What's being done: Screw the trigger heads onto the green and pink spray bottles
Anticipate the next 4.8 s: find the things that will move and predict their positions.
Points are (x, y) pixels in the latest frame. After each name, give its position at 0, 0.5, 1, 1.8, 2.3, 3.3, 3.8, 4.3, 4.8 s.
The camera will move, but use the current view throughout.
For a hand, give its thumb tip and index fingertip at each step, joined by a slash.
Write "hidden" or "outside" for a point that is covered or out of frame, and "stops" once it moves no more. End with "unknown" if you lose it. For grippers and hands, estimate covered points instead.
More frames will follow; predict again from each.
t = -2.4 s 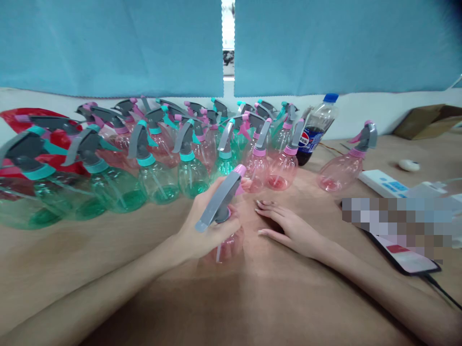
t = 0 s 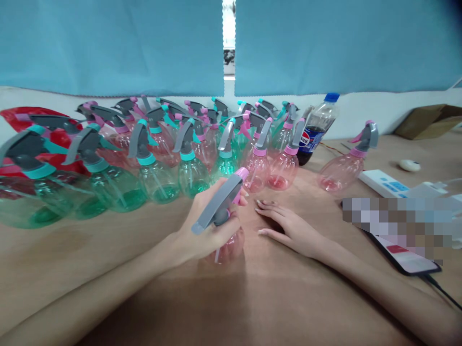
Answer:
pink spray bottle: (224, 230) (225, 228) (224, 229) (290, 225) (329, 204) (314, 158) stops
pink spray bottle: (346, 165) (346, 165) (346, 165) (346, 165) (346, 165) (346, 165) (346, 165) (356, 164) (370, 162)
left hand: (234, 220)/(237, 206) (237, 219)/(249, 193) (239, 216)/(243, 197) (327, 214)/(315, 178) (355, 198)/(342, 162) (301, 213)/(300, 199) (308, 203)/(305, 194) (324, 198)/(321, 192) (330, 198)/(326, 191)

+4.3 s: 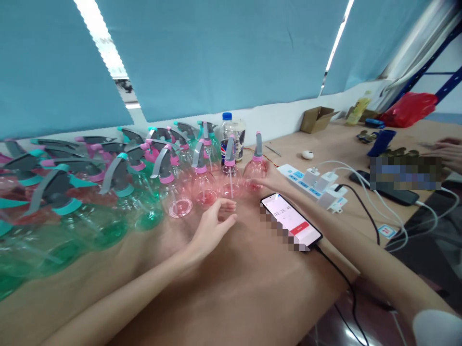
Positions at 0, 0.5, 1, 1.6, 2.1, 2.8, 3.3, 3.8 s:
pink spray bottle: (259, 172) (261, 173) (202, 241) (108, 293) (84, 310) (78, 313) (96, 299) hidden
left hand: (235, 215)/(234, 208) (234, 216)/(233, 209) (217, 227)/(202, 196) (115, 264)/(124, 229) (94, 281)/(113, 244) (86, 283)/(95, 274) (109, 275)/(121, 232) unknown

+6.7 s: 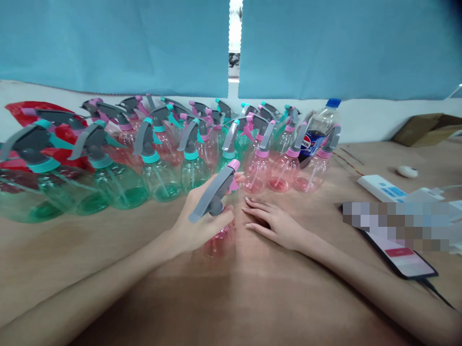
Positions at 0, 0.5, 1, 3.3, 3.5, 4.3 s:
left hand: (232, 209)/(242, 181) (231, 208)/(243, 173) (230, 207)/(243, 172) unknown

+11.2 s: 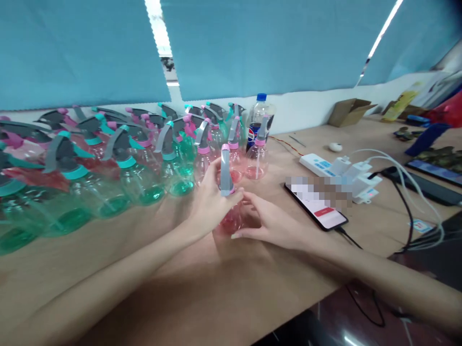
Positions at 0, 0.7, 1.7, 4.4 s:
pink spray bottle: (230, 204) (303, 152) (280, 152) (280, 157)
left hand: (240, 189)/(231, 162) (270, 187)/(257, 161) (249, 200)/(246, 187) (66, 318)/(48, 261)
right hand: (234, 239)/(231, 194) (289, 168)/(298, 148) (275, 165)/(291, 141) outside/(42, 264)

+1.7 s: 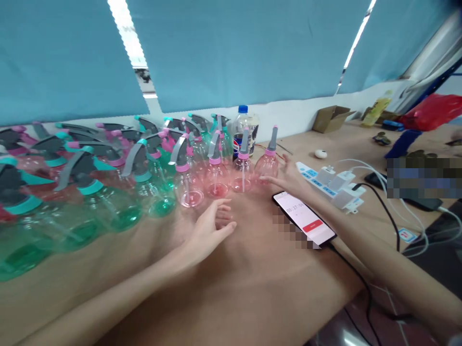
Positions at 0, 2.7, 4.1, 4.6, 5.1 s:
green spray bottle: hidden outside (3, 345) (17, 331) (61, 306)
left hand: (235, 223)/(232, 206) outside (94, 271)/(102, 258) (99, 270)/(113, 246) (120, 256)/(120, 222)
right hand: (263, 179)/(277, 153) outside (169, 276)/(167, 244) (169, 274)/(166, 243) (169, 270)/(165, 243)

